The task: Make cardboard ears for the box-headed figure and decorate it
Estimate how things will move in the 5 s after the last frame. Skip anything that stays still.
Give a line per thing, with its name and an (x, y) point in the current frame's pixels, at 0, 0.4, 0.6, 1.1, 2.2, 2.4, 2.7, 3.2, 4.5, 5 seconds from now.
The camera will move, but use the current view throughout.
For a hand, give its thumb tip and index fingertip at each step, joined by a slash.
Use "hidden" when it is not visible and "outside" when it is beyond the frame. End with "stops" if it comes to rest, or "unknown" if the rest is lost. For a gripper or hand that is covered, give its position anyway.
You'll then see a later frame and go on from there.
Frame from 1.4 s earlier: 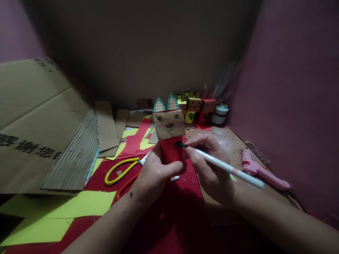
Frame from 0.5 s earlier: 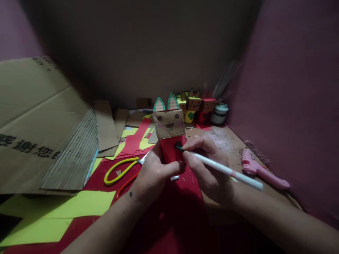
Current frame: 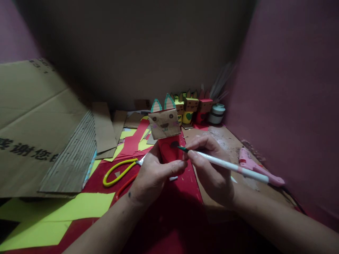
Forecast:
red box-headed figure with teal-edged ears: (167, 134) (171, 136) stops
white marker with pink band: (225, 164) (224, 169) (223, 168) (227, 168) (222, 176) (223, 175) (226, 174) (224, 177) (230, 171) (231, 172)
right hand: (189, 153)/(189, 154) (187, 156)/(188, 156) (186, 155)/(188, 154) (189, 156)/(190, 157) (186, 160)/(188, 161) (186, 159)/(188, 160) (189, 158)/(190, 158) (189, 160)/(190, 161) (192, 155)/(194, 157) (192, 157)/(193, 160)

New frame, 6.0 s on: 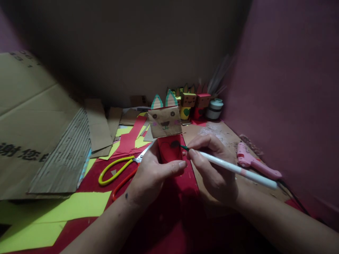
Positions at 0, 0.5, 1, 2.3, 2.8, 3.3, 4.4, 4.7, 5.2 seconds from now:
white marker with pink band: (229, 166) (229, 166) (229, 167) (230, 166) (229, 166) (228, 168) (223, 171) (219, 171) (219, 168)
left hand: (188, 165)/(180, 143) (186, 165)/(181, 144) (187, 166)/(181, 145) (188, 166)/(181, 144) (187, 166)/(181, 144) (188, 165)/(181, 145) (189, 160)/(183, 142) (188, 162)/(183, 142) (188, 162)/(184, 135)
right hand: (189, 153)/(192, 156) (189, 151)/(191, 154) (189, 153)/(190, 156) (189, 152)/(191, 155) (189, 152)/(190, 155) (187, 154)/(189, 155) (188, 158)/(187, 159) (187, 160)/(185, 161) (186, 156)/(182, 158)

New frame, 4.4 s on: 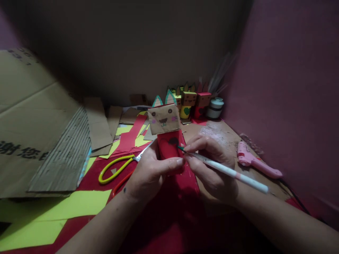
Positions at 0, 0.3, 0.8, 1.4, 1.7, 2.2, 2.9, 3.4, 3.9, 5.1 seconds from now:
red box-headed figure with teal-edged ears: (167, 131) (166, 130) (167, 129) (167, 129) (167, 129) (167, 129) (188, 132) (186, 136) stops
white marker with pink band: (224, 169) (220, 170) (220, 167) (219, 165) (221, 163) (235, 161) (246, 175) (236, 183) (233, 182) (233, 180)
left hand: (190, 159)/(184, 140) (188, 160)/(183, 141) (188, 160)/(184, 133) (188, 159)/(184, 141) (187, 161)/(184, 138) (184, 156)/(173, 136) (201, 161)/(188, 142) (201, 166)/(189, 145) (200, 166)/(189, 146) (200, 167)/(188, 144)
right hand: (188, 157)/(187, 157) (187, 158)/(185, 159) (186, 154)/(182, 157) (185, 153)/(187, 155) (187, 150)/(189, 153) (199, 148)/(202, 151) (212, 162)/(215, 159) (201, 167)/(203, 166) (200, 167)/(201, 165) (198, 167)/(201, 166)

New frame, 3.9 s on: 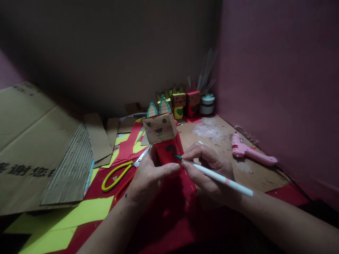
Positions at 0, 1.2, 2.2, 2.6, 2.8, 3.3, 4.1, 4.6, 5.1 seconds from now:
red box-headed figure with teal-edged ears: (163, 140) (165, 141) (159, 136) (166, 138) (169, 140) (169, 144) stops
white marker with pink band: (214, 175) (215, 173) (226, 167) (231, 141) (228, 141) (229, 140) (235, 153) (229, 162) (221, 166)
small white marker cap: (168, 173) (168, 173) (168, 173) (168, 173) (168, 173) (168, 173) (166, 171) (164, 169) (176, 178)
left hand: (184, 164)/(176, 147) (185, 165)/(175, 144) (179, 160)/(167, 146) (184, 158)/(174, 146) (187, 162)/(178, 150) (184, 162)/(176, 155) (171, 172)/(165, 176) (166, 171)/(159, 170) (178, 179)/(171, 184)
right hand: (185, 165)/(185, 163) (184, 165)/(184, 164) (193, 158)/(195, 159) (212, 139)/(215, 141) (213, 138)/(216, 140) (214, 138)/(217, 138) (212, 152)/(216, 156) (203, 163)/(208, 167) (196, 170)/(200, 169)

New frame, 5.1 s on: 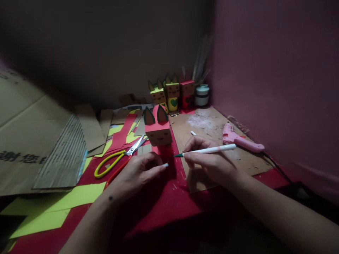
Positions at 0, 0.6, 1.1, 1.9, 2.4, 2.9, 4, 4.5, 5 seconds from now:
red box-headed figure with teal-edged ears: (159, 132) (159, 132) (159, 132) (159, 132) (159, 132) (159, 132) (165, 131) (150, 117) (137, 114)
white marker with pink band: (206, 151) (203, 152) (199, 154) (188, 141) (204, 137) (204, 137) hidden hidden hidden
small white marker cap: (165, 165) (169, 163) (172, 164) (191, 153) (200, 149) (200, 149) (200, 149) (200, 149) hidden
white marker with yellow-green band: (194, 134) (194, 134) (194, 134) (210, 134) (234, 167) (236, 165) (225, 135) (217, 123) (210, 136)
left hand: (167, 165)/(161, 170) (170, 166)/(168, 167) (168, 166)/(168, 168) (184, 152)/(188, 159) (196, 153)/(197, 150) (202, 176)/(203, 183) (173, 157)/(168, 141) (177, 145)/(174, 133) (172, 149)/(175, 139)
right hand: (183, 155)/(187, 155) (179, 157)/(184, 159) (174, 162)/(181, 164) (214, 145)/(206, 136) (233, 165)/(232, 166) (201, 173)/(206, 185) (198, 132)/(197, 144) (185, 122)/(185, 120) (174, 132)/(177, 135)

